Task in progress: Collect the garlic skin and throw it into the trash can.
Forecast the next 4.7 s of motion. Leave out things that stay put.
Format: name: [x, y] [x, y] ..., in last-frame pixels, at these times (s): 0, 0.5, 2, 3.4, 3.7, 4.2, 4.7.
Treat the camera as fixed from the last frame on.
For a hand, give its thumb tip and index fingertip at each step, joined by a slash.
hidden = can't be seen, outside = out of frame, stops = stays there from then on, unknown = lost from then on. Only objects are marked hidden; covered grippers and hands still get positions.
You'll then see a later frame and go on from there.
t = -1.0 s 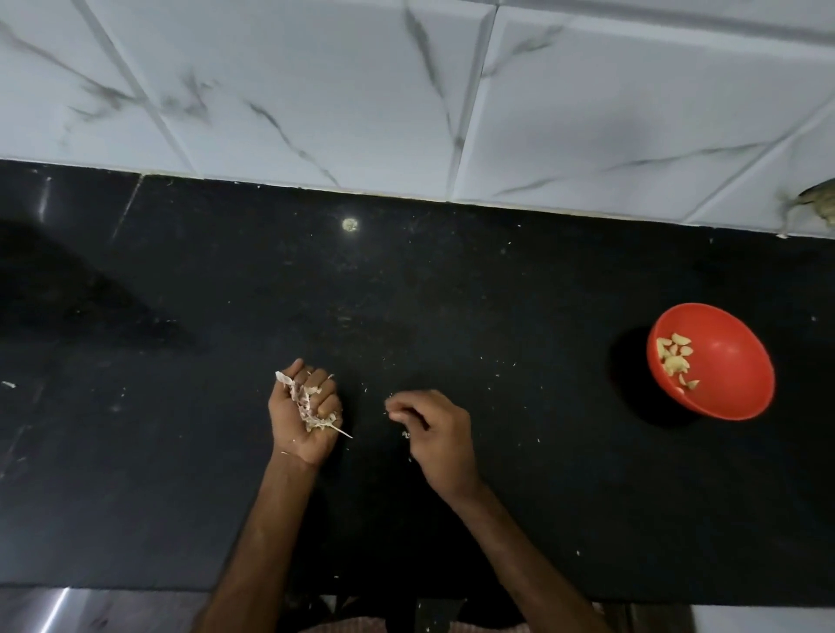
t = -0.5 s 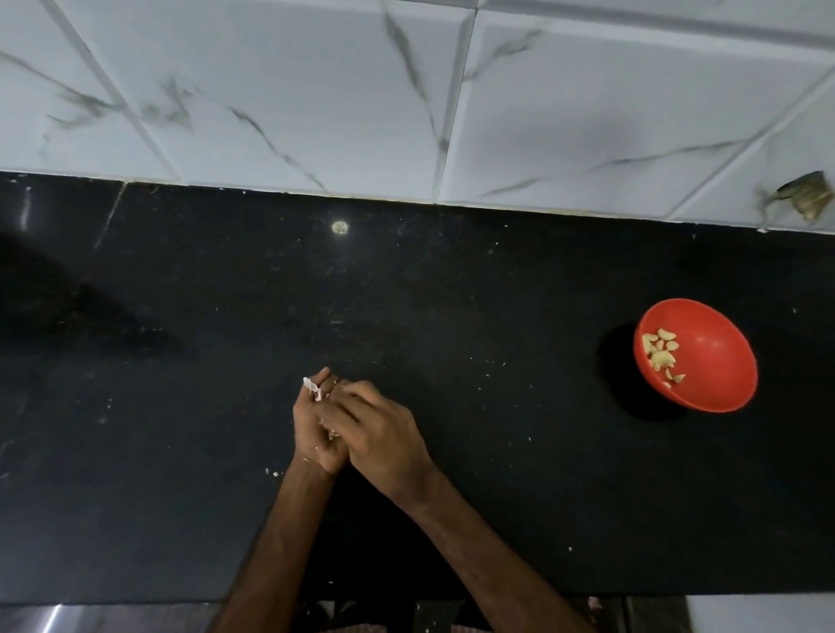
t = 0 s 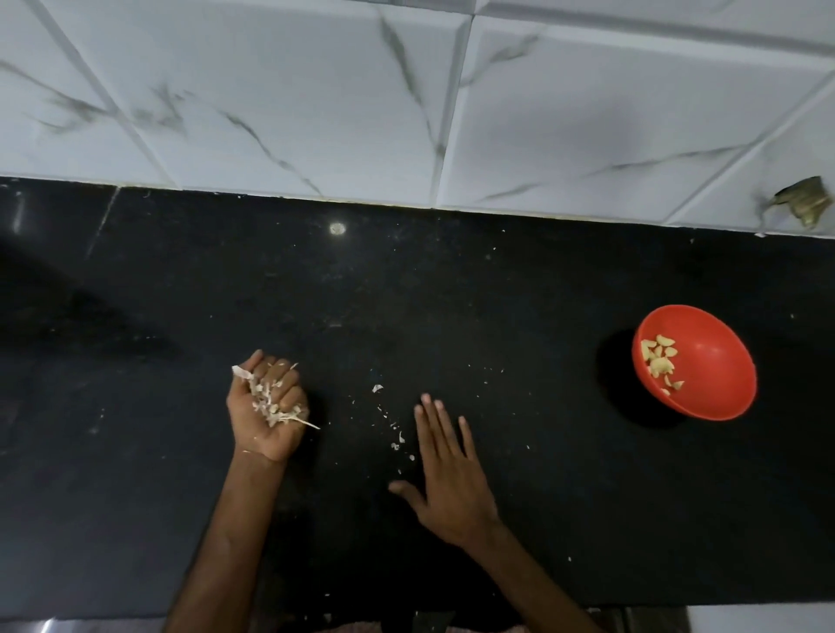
bunch of papery garlic skins: [267, 402] [238, 415] [240, 409] [204, 453] [143, 494] [139, 611] outside
left hand: [282, 354]/[276, 380] [256, 367]/[247, 394] [258, 357]/[247, 387] [219, 393]/[208, 427] [162, 426]/[162, 463] [152, 521]/[152, 570] outside
right hand: [393, 468]/[424, 405] [400, 479]/[366, 430] [405, 461]/[440, 399] [399, 452]/[399, 400] [274, 485]/[311, 416] [322, 521]/[324, 451] outside

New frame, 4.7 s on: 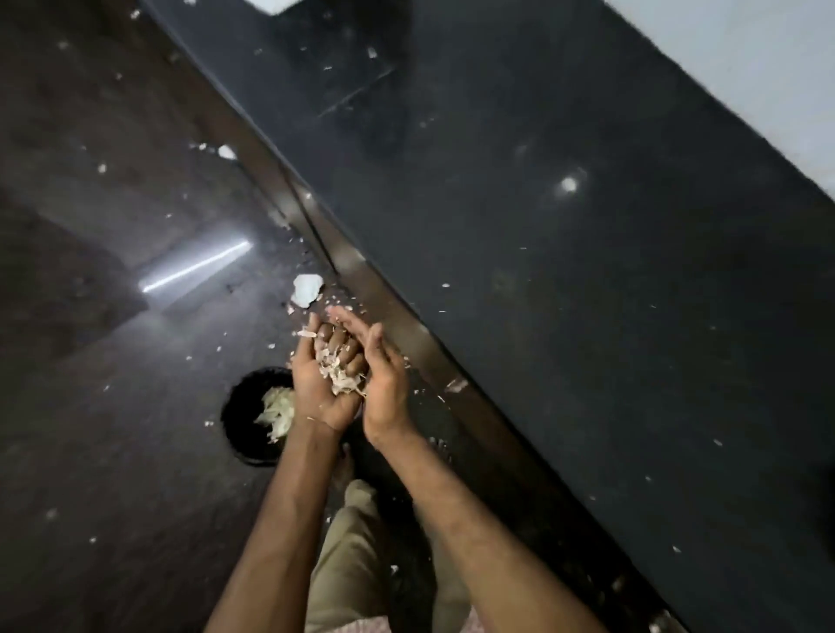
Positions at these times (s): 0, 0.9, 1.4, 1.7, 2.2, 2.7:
bunch of papery garlic skins: [337, 367] [218, 408] stops
left hand: [326, 313]/[336, 331] [223, 432]/[266, 422] [228, 432]/[261, 419] [221, 430]/[258, 410] [235, 419]/[267, 403] [237, 414]/[252, 410]
right hand: [364, 323]/[338, 320] [266, 412]/[276, 402] [258, 416]/[256, 403] [261, 414]/[267, 402] [274, 399]/[263, 409] [231, 447]/[230, 421]

